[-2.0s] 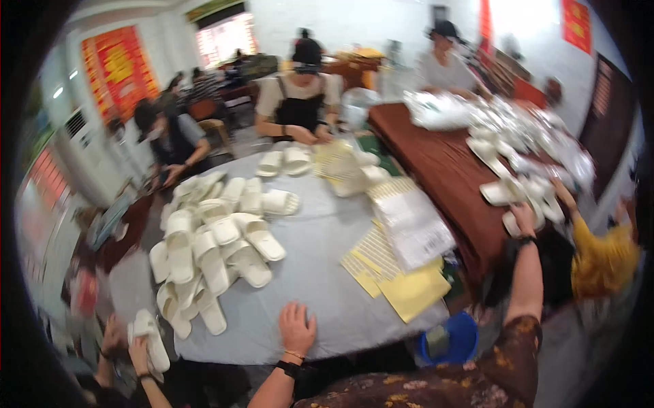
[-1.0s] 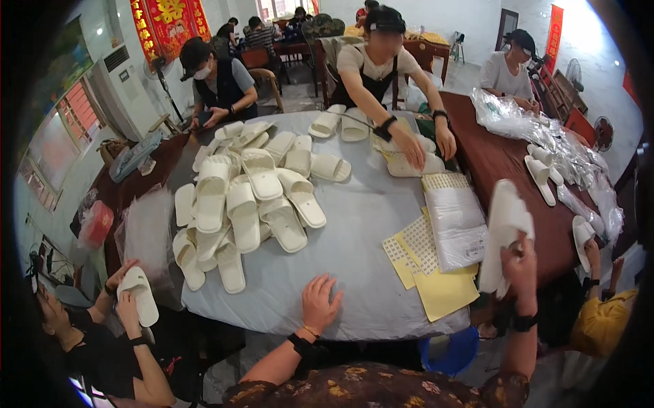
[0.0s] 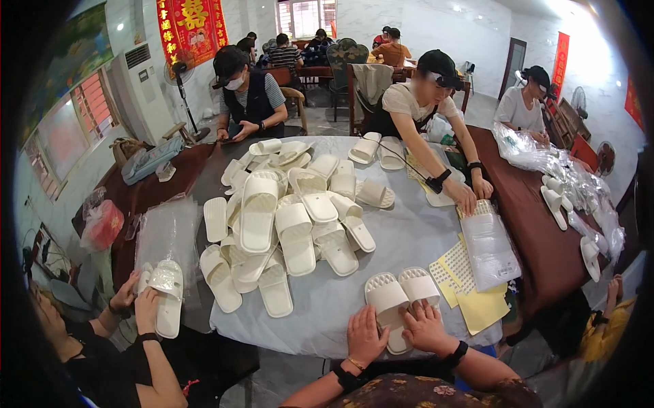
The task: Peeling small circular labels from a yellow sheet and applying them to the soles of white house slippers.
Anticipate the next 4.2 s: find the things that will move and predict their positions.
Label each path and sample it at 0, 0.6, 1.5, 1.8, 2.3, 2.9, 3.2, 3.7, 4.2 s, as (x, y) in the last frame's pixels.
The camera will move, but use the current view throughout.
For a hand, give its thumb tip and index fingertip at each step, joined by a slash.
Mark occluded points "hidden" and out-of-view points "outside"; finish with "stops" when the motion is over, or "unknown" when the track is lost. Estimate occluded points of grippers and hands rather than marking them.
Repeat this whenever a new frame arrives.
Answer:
left hand: (388, 328)/(372, 307) (384, 328)/(368, 306) (394, 328)/(374, 306) (397, 330)/(381, 308) (397, 330)/(384, 311) (397, 331)/(383, 311) (403, 333)/(385, 312) (392, 336)/(378, 312) (410, 333)/(415, 315)
right hand: (404, 332)/(403, 309) (411, 332)/(409, 312) (419, 337)/(430, 311) (420, 337)/(430, 310) (421, 338)/(431, 310) (421, 338)/(430, 310) (420, 338)/(430, 310) (415, 341)/(426, 312) (415, 339)/(425, 313)

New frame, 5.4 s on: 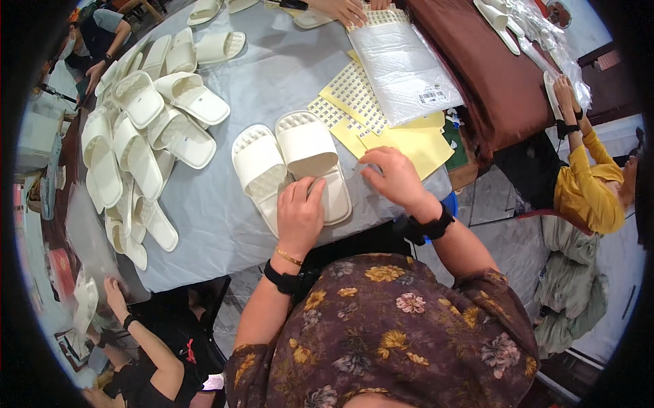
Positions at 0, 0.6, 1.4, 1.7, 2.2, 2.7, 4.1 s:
right hand: (365, 171)/(364, 163) (387, 130)/(384, 124) (375, 125)/(372, 119) stops

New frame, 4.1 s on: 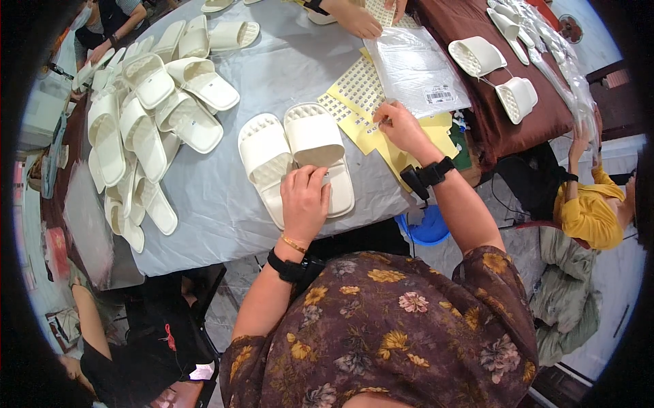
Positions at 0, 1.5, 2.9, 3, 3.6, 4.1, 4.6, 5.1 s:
pair of white slippers: (295, 159) (294, 160) (295, 159) (295, 159) (255, 163) (115, 106) (146, 103) (146, 103)
pair of white slippers: (496, 78) (496, 78) (496, 78) (496, 78) (496, 78) (496, 78) (490, 76) (472, 72)
left hand: (327, 187)/(324, 171) (328, 185)/(320, 163) (311, 190)/(306, 170) (310, 189)/(305, 169) (285, 166)/(258, 162) (161, 132)/(144, 115) (233, 204)/(215, 187) (238, 204)/(220, 189)
right hand: (382, 125)/(380, 119) (332, 172)/(336, 169) (378, 150)/(379, 149) (378, 150)/(379, 149) (383, 149)/(383, 148) (392, 147)/(389, 147) (515, 90)/(533, 85) (484, 73)/(489, 60)

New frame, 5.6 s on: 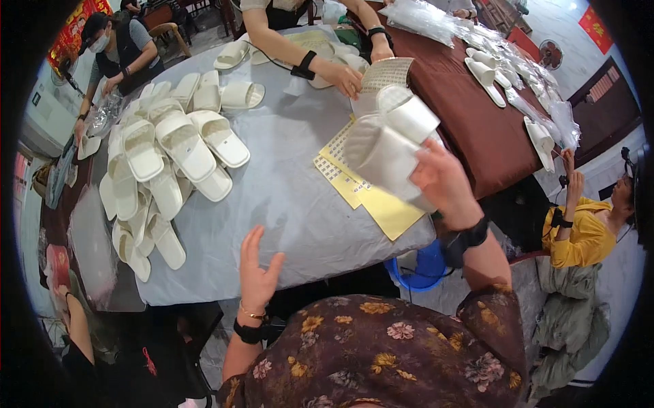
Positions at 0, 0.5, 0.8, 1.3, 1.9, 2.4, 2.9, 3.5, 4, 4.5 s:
pair of white slippers: (393, 143) (291, 226) (289, 224) (289, 216) stops
left hand: (277, 256)/(258, 231) (273, 249)/(247, 228) (306, 259)/(298, 238) (320, 253)/(321, 236) (324, 257)/(327, 236) (323, 251)/(323, 230) stops
right hand: (420, 152)/(407, 131) (339, 212)/(335, 201) (337, 236)/(332, 230) (329, 232)/(330, 230) (356, 200)/(356, 197) (355, 182)/(354, 178) (356, 180)/(354, 178) (356, 179)/(354, 177) (358, 181)/(355, 178) (348, 197)/(349, 194)

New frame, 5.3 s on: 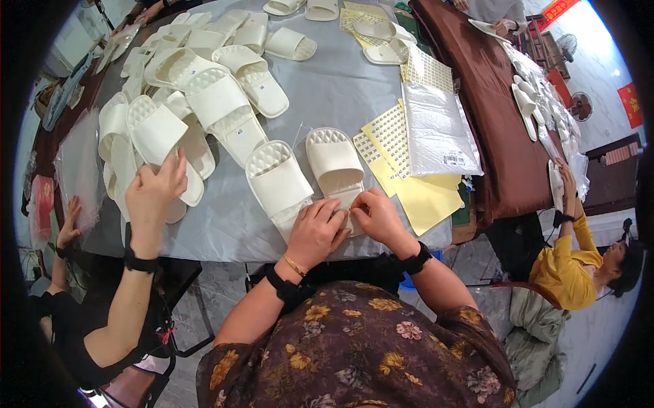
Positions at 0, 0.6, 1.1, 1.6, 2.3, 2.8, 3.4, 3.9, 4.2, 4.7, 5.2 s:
pair of white slippers: (307, 182) (307, 182) (310, 187) (309, 174) (174, 83) (192, 72) stops
yellow label sheets: (407, 171) (407, 171) (407, 171) (407, 171) (407, 171) (417, 169) (401, 168) (393, 174) (399, 168) stops
left hand: (345, 230)/(343, 212) (345, 230)/(344, 213) (325, 216)/(317, 198) (341, 194)/(316, 172) (195, 95)/(179, 79) (308, 212)/(298, 186) (335, 219)/(328, 192) (364, 209)/(362, 179) (365, 197)/(365, 167) (317, 214)/(310, 184) (302, 223)/(294, 200)
right hand: (355, 210)/(356, 208) (355, 203)/(359, 189) (375, 200)/(377, 192) (377, 198)/(379, 191) (374, 196)/(375, 190) (398, 196)/(404, 182) (376, 203)/(387, 179) (380, 199)/(396, 174) (383, 190)/(400, 167) (409, 170)/(418, 158) (441, 167)/(447, 162)

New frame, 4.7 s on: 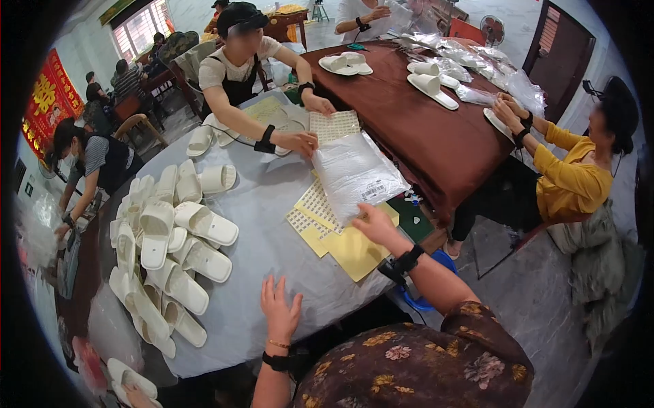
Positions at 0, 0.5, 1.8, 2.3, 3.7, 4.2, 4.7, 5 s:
pair of white slippers: (501, 122) (501, 122) (449, 138) (443, 145) (273, 282) (270, 276) stops
left hand: (300, 296)/(282, 278) (293, 308)/(278, 294) (292, 309)/(277, 297) (299, 304)/(282, 292) (292, 305)/(279, 290) (317, 294)/(299, 276) stops
right hand: (353, 222)/(359, 207) (381, 200)/(386, 191) (450, 137)/(453, 124) (448, 134)/(449, 133) (324, 282)/(318, 270) (313, 273)/(307, 269) (310, 270)/(311, 269) (313, 271)/(313, 269)

